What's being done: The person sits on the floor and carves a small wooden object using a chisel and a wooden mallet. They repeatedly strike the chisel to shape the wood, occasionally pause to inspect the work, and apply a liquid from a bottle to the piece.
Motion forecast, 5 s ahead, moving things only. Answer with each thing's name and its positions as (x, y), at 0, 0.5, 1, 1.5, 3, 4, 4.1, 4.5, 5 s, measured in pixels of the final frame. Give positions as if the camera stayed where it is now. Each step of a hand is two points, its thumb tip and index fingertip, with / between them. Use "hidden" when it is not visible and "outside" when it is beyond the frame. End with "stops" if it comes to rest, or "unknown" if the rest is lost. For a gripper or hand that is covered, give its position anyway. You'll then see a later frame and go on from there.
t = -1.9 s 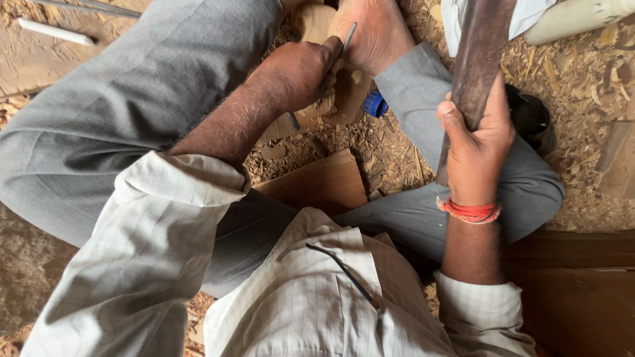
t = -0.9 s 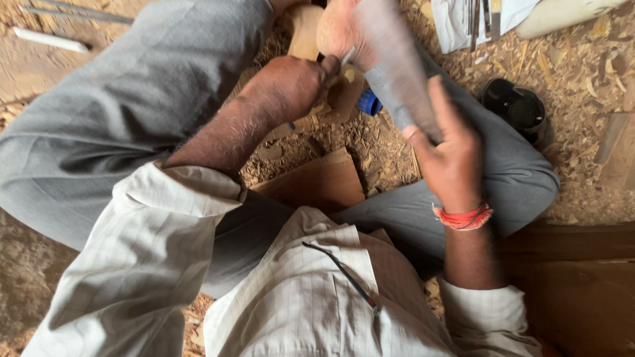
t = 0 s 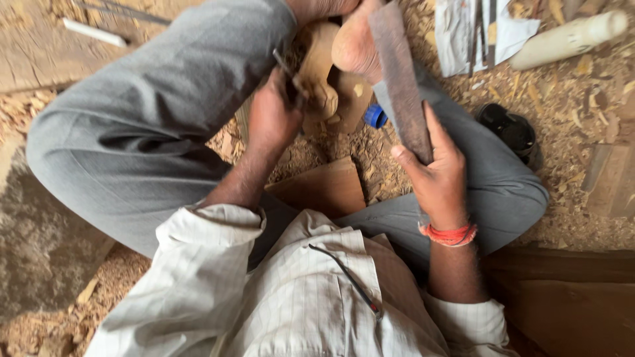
dark wooden mallet bar: (405, 94) (419, 144) (463, 158) (426, 87) (315, 59) (465, 111) (474, 134) (506, 231) (560, 191)
thin metal chisel: (289, 71) (286, 62) (278, 75) (292, 55) (293, 50) (280, 50) (245, 48) (174, 114) (142, 152)
left hand: (302, 93)/(290, 72) (311, 94)/(287, 82) (291, 80)/(279, 71) (303, 74)/(295, 61) (294, 85)/(288, 61) (291, 60)/(278, 43) (267, 60)/(251, 45) (209, 123)/(184, 111) (194, 160)/(149, 130)
right hand: (396, 147)/(423, 105) (392, 160)/(410, 116) (408, 173)/(425, 125) (414, 148)/(433, 106) (368, 81)/(379, 10) (439, 142)/(444, 110) (440, 147)/(448, 116) (422, 176)/(423, 145) (428, 153)/(433, 129)

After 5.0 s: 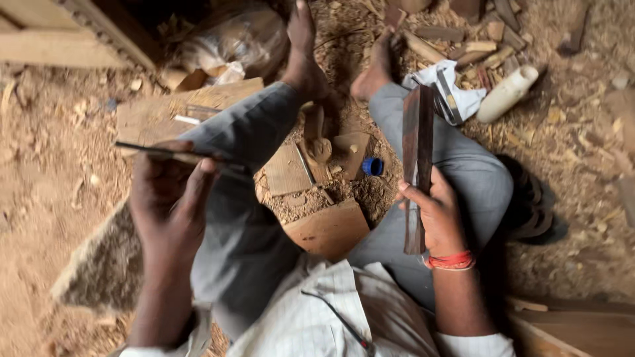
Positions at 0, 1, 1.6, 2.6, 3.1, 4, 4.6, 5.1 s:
dark wooden mallet bar: (417, 167) (336, 93) (342, 94) (342, 94) (342, 94) (342, 94) (354, 69) (268, 59)
thin metal chisel: (181, 157) (175, 188) (136, 196) (143, 200) (187, 167) (235, 130) (266, 155) (265, 154)
carved wooden piece: (316, 139) (316, 139) (311, 119) (272, 164) stops
left hand: (205, 163)/(185, 147) (199, 201)/(192, 187) (176, 208)/(167, 193) (147, 204)/(145, 197) (270, 170)/(263, 162) (233, 132)/(245, 143) (265, 150)/(263, 154) (268, 149)/(267, 144)
right hand: (402, 185)/(407, 167) (345, 124)/(342, 93) (305, 134)/(325, 129) (298, 153)/(277, 125) (326, 184)/(327, 185) (360, 128)/(361, 110) (364, 110)/(378, 91) (292, 93)/(282, 54)

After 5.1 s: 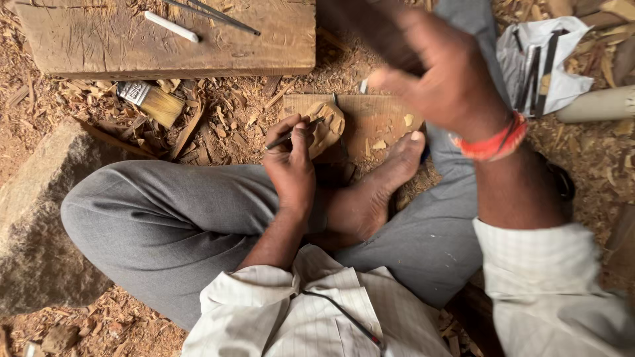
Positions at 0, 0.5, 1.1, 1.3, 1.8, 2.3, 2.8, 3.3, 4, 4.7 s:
dark wooden mallet bar: (382, 35) (286, 147) (321, 208) (297, 173) (287, 116) (279, 131) (271, 137) (284, 125) (293, 129) (292, 129)
left hand: (299, 128)/(298, 119) (302, 132)/(305, 131) (299, 138)/(296, 130) (299, 135)/(296, 130) (296, 132)/(301, 134) (305, 137)/(304, 140) (310, 138)/(309, 140) (311, 134)/(307, 134) (313, 131)/(306, 135) (317, 129)/(309, 138)
right hand: (378, 82)/(386, 14) (328, 118)/(270, 122) (373, 162)/(332, 152) (311, 150)/(264, 143) (297, 117)/(258, 113) (300, 120)/(261, 122) (318, 122)/(269, 123) (306, 120)/(267, 113) (312, 112)/(273, 105) (323, 114)/(287, 104)

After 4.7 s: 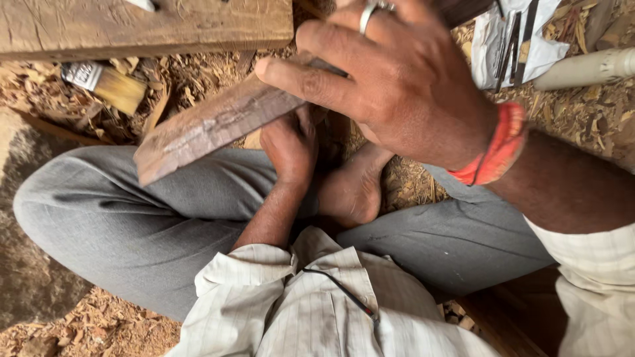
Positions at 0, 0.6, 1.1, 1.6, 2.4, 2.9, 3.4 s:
dark wooden mallet bar: (298, 87) (347, 89) (484, 91) (469, 77) (469, 91) (448, 92) (431, 89)
thin metal chisel: hidden hidden (231, 75) (272, 78) (357, 57) hidden hidden
left hand: (305, 105)/(296, 115) (307, 112)/(294, 106) (238, 66)/(226, 51) (292, 88)/(266, 43) (336, 62)/(341, 55) unknown
right hand: (323, 76)/(283, 66) (364, 82)/(321, 73) (462, 109)/(470, 99) (457, 84)/(458, 80) (440, 89)/(459, 70) (420, 113)/(473, 69) (405, 113)/(445, 62)

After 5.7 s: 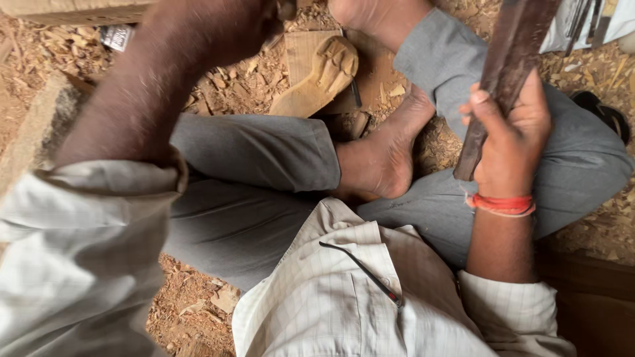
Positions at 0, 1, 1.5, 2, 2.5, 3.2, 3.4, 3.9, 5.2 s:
dark wooden mallet bar: (508, 69) (478, 54) (454, 53) (445, 54) (483, 54) (475, 55) (496, 39) (460, 15) outside
thin metal chisel: hidden (121, 6) (126, 11) outside outside outside outside hidden hidden
thin dark metal chisel: (356, 92) (356, 92) (356, 92) (356, 92) (365, 86) (378, 78) (382, 75) outside (314, 4)
right hand: (474, 95)/(503, 58) (460, 91)/(466, 65) (430, 99)/(433, 67) (422, 87)/(429, 67) (442, 90)/(459, 56) (439, 90)/(460, 55) (450, 81)/(477, 44) (424, 67)/(457, 15) (407, 19)/outside

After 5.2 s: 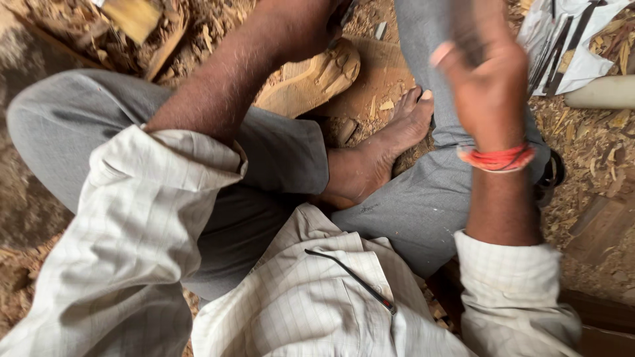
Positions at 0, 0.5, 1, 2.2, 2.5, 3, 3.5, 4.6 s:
dark wooden mallet bar: (466, 35) (477, 36) (461, 56) (458, 72) (449, 78) (324, 74) (270, 94) (289, 93)
thin dark metal chisel: (347, 14) (352, 13) (376, 26) (307, 64) (293, 71) (278, 93) hidden hidden
left hand: (337, 32)/(339, 10) (335, 31)/(339, 11) (334, 52)/(325, 41) (320, 16)/(319, 15) (294, 51)/(293, 39) (297, 68)/(296, 57) (300, 70)/(299, 64) (311, 73)/(303, 63)
right hand: (442, 50)/outside (443, 55)/outside (445, 97)/(491, 41) (428, 108)/(459, 67) (425, 109)/(452, 70) (383, 107)/(398, 52) (372, 77)/(332, 48) (366, 78)/(323, 49)

